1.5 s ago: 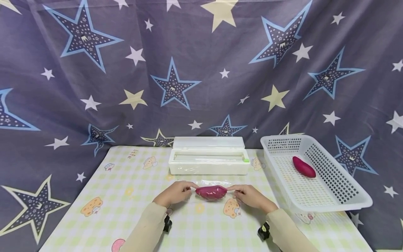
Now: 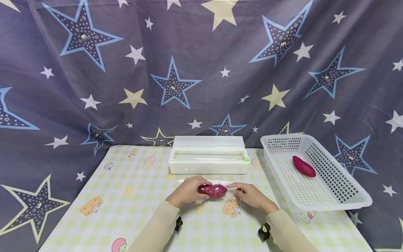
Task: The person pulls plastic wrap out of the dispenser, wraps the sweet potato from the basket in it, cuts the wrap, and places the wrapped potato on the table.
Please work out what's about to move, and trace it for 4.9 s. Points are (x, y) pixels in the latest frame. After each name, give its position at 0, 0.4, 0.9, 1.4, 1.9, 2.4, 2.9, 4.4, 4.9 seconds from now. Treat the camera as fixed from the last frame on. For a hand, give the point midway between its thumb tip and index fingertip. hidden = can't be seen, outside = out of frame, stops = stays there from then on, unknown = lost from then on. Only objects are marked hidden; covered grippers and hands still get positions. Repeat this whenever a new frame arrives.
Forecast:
purple sweet potato: (213, 190) (213, 191) (212, 195) (213, 195) (213, 193) (212, 190) (211, 189) (212, 183) (211, 181)
right hand: (225, 187) (227, 180) (213, 194) (214, 192) (212, 192) (212, 189) (212, 187) (219, 178) (210, 180)

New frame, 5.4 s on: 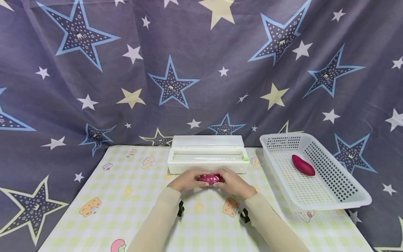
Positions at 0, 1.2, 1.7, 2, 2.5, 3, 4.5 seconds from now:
left hand: (205, 179) (173, 154) (170, 155) stops
right hand: (209, 179) (209, 174) (209, 174) (209, 174) (215, 168) (233, 157) (233, 160)

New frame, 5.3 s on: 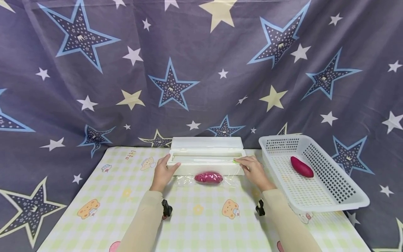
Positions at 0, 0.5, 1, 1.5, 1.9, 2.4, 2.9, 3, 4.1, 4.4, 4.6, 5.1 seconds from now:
green slide cutter: (236, 160) (233, 160) (233, 161) (232, 162) (232, 161) (231, 161) (230, 161) (228, 161) (225, 161) stops
right hand: (232, 162) (230, 162) (228, 159) (225, 161) (225, 162) (225, 162) (225, 162) (224, 162) (219, 159) stops

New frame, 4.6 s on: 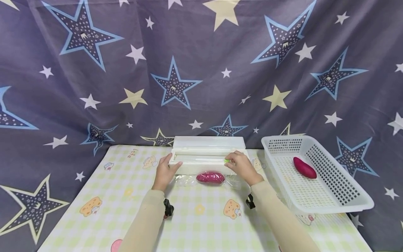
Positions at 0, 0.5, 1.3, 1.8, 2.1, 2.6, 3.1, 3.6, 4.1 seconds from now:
green slide cutter: (227, 160) (227, 161) (224, 160) (219, 160) (216, 160) (216, 161) (216, 161) (215, 161) (211, 160)
right hand: (220, 161) (220, 161) (218, 160) (217, 160) (216, 161) (210, 160) (209, 161) stops

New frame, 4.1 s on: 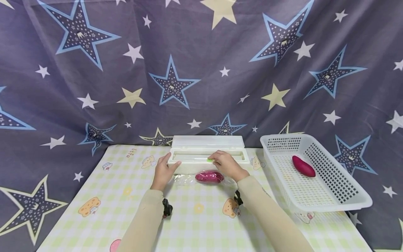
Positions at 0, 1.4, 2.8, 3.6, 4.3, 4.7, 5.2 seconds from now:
green slide cutter: (210, 160) (203, 160) (197, 159) (190, 159) (184, 160) (178, 160) (176, 160)
right hand: (206, 160) (197, 160) (192, 159) (186, 159) (180, 159) (174, 159) (174, 159)

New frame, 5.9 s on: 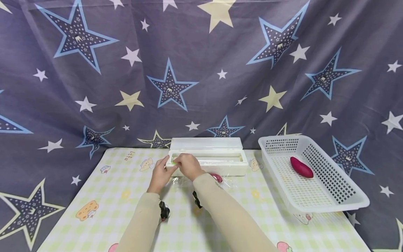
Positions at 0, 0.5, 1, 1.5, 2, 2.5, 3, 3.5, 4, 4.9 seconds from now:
purple sweet potato: (217, 178) (217, 178) (217, 178) (217, 178) (217, 178) (217, 178) (208, 178) (208, 179) (208, 181) (211, 186)
clear plastic wrap sheet: (187, 181) (187, 181) (187, 181) (187, 181) (187, 181) (199, 181) (206, 180) (207, 180) (208, 181) (209, 187)
left hand: (168, 160) (168, 159) (168, 159) (167, 161) (168, 160) (185, 171) (193, 176) (197, 179) (199, 182) (199, 187)
right hand: (172, 161) (169, 162) (171, 158) (180, 161) (190, 164) (202, 169) (208, 175) (209, 178) (209, 180) (211, 184)

